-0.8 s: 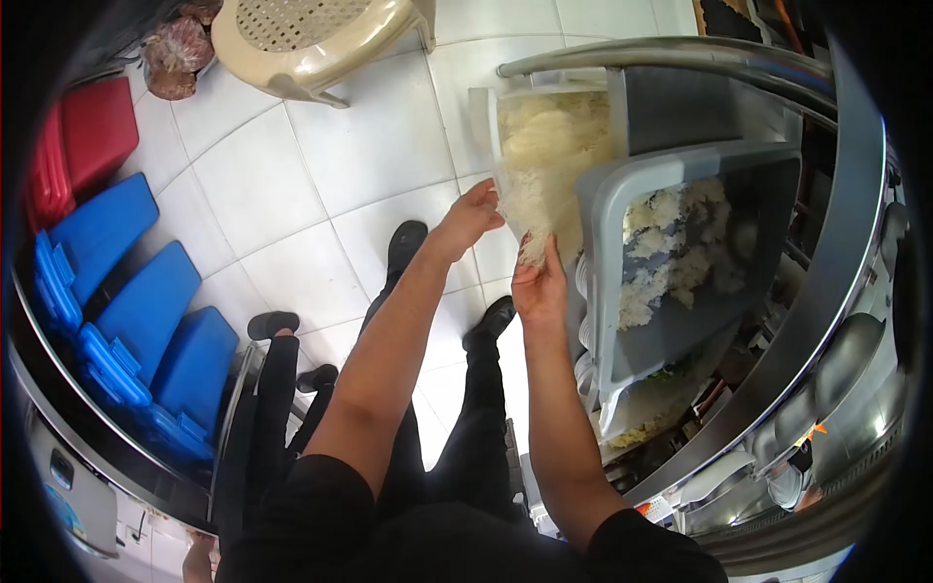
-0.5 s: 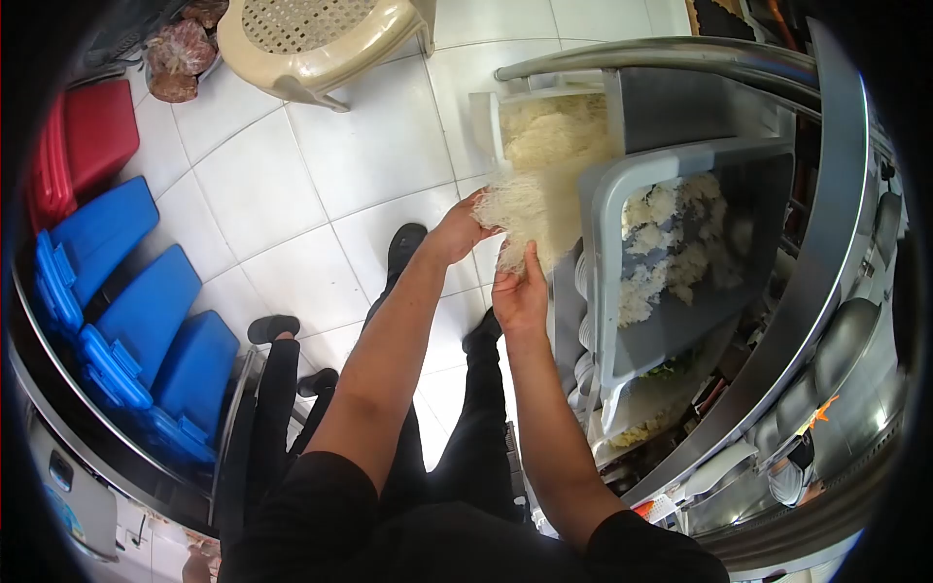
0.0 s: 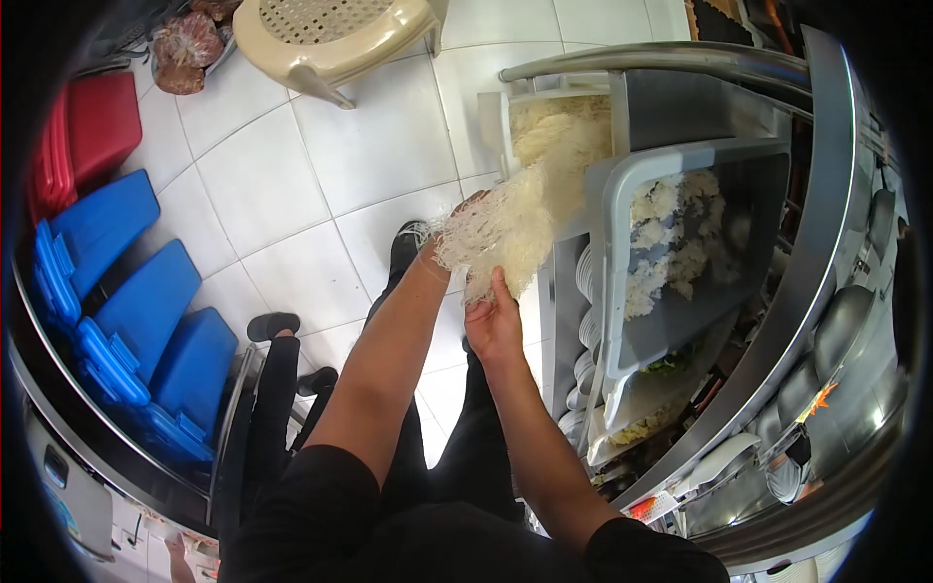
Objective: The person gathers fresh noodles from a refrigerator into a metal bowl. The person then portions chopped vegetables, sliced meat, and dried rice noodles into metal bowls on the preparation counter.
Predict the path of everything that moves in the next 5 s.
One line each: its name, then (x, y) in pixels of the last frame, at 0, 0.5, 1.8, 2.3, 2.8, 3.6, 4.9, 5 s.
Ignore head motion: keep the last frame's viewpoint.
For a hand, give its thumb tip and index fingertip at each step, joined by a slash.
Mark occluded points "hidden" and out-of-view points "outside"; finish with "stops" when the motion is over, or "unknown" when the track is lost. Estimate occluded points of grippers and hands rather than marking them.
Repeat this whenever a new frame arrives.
sheet of dried rice noodles: (499, 233) (495, 276) (517, 394) (498, 421) (714, 517) (794, 432) (804, 391) (804, 391)
left hand: (488, 197)/(508, 192) (482, 186)/(517, 213) (553, 204)/(552, 197) (413, 349)/(451, 314) unknown
right hand: (505, 270)/(496, 258) (500, 332)/(492, 313) (535, 445)/(528, 430) (549, 499)/(537, 469) outside/(674, 565) (766, 510)/(769, 490) (778, 492)/(754, 463) (772, 501)/(748, 473)

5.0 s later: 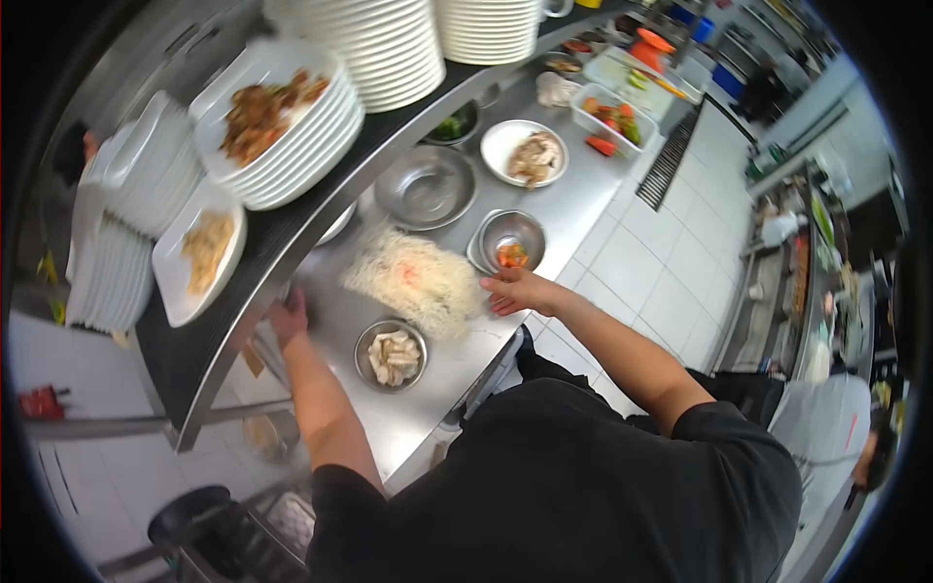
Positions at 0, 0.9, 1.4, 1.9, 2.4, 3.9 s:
empty metal bowl: hidden (451, 265) (609, 189) (599, 148) stops
left hand: (276, 293)/(281, 286) (448, 304)/(444, 303) (605, 213)/(608, 218) (600, 166)/(593, 176) (607, 144)/(602, 143) (596, 223)/(576, 211)
right hand: (483, 280)/(489, 288) (656, 356)/(650, 352) (667, 336)/(665, 331) (689, 284)/(687, 286) (671, 222)/(668, 224) (692, 254)/(687, 253)

